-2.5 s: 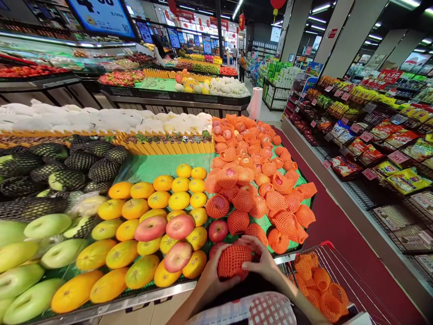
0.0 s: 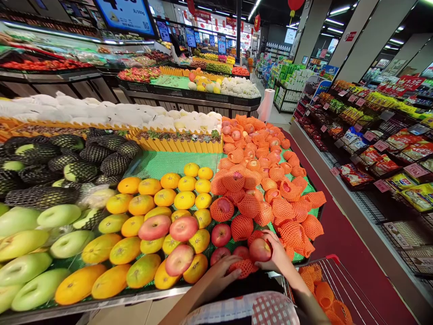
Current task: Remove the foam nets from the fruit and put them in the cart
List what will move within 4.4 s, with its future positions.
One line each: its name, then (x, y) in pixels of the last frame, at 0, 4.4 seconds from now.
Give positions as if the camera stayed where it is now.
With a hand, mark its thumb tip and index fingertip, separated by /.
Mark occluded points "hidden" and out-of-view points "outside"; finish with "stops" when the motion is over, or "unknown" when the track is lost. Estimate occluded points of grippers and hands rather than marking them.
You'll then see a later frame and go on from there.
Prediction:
orange foam net: (242, 264) (214, 241)
left hand: (240, 270)/(244, 260) (215, 245)/(210, 241)
right hand: (256, 266)/(259, 243) (262, 233)/(266, 227)

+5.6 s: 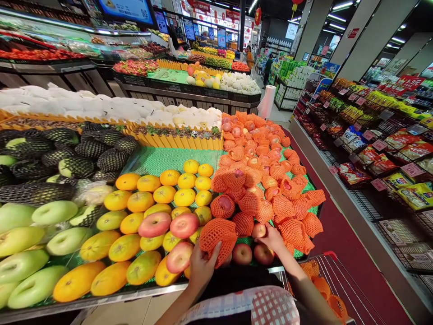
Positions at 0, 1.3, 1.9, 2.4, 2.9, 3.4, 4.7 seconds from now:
orange foam net: (218, 238) (214, 240) (214, 241) (216, 238) (234, 233) (235, 238) (236, 238)
orange foam net: (243, 223) (241, 226) (244, 233) (243, 232) (246, 239) (246, 238) (249, 236)
red apple: (243, 223) (241, 226) (244, 233) (243, 232) (246, 239) stops
apple in orange foam net: (249, 204) (249, 204) (249, 204) (249, 204) (249, 204) (249, 204) (268, 190)
left hand: (218, 242)/(213, 237) (213, 245)/(207, 241) (214, 246)/(208, 242) (213, 244)/(210, 241) (227, 252)/(234, 240) (225, 253)/(232, 246) (226, 253)/(233, 242)
right hand: (256, 241)/(261, 228) (247, 232)/(242, 220) (254, 227)/(252, 228) (251, 237)/(249, 234) (239, 258)/(239, 257) unknown

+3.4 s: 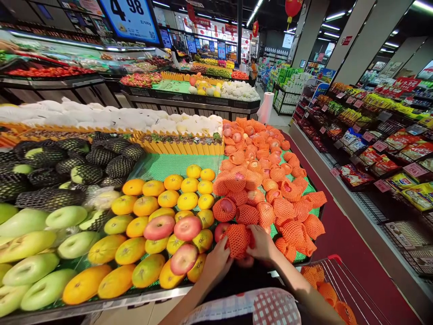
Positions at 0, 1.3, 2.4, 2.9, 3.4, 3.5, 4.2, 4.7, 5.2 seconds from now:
orange foam net: (237, 240) (238, 240) (236, 244) (213, 234) (159, 238) (161, 239) (169, 237) (167, 237) (173, 235)
orange foam net: (248, 240) (250, 239) hidden (232, 239) (196, 228) (197, 228) (202, 229) (201, 230) (206, 228)
red apple: (245, 241) (246, 240) (245, 239) (256, 226) (245, 231) stops
apple in orange foam net: (248, 215) (267, 191) stops
left hand: (227, 256)/(234, 249) (228, 255)/(235, 244) (227, 256)/(232, 247) (209, 248)/(209, 238) (172, 247)/(171, 245) (174, 248)/(172, 246) (180, 247)/(179, 244) (179, 248)/(176, 244) (183, 245)/(183, 245)

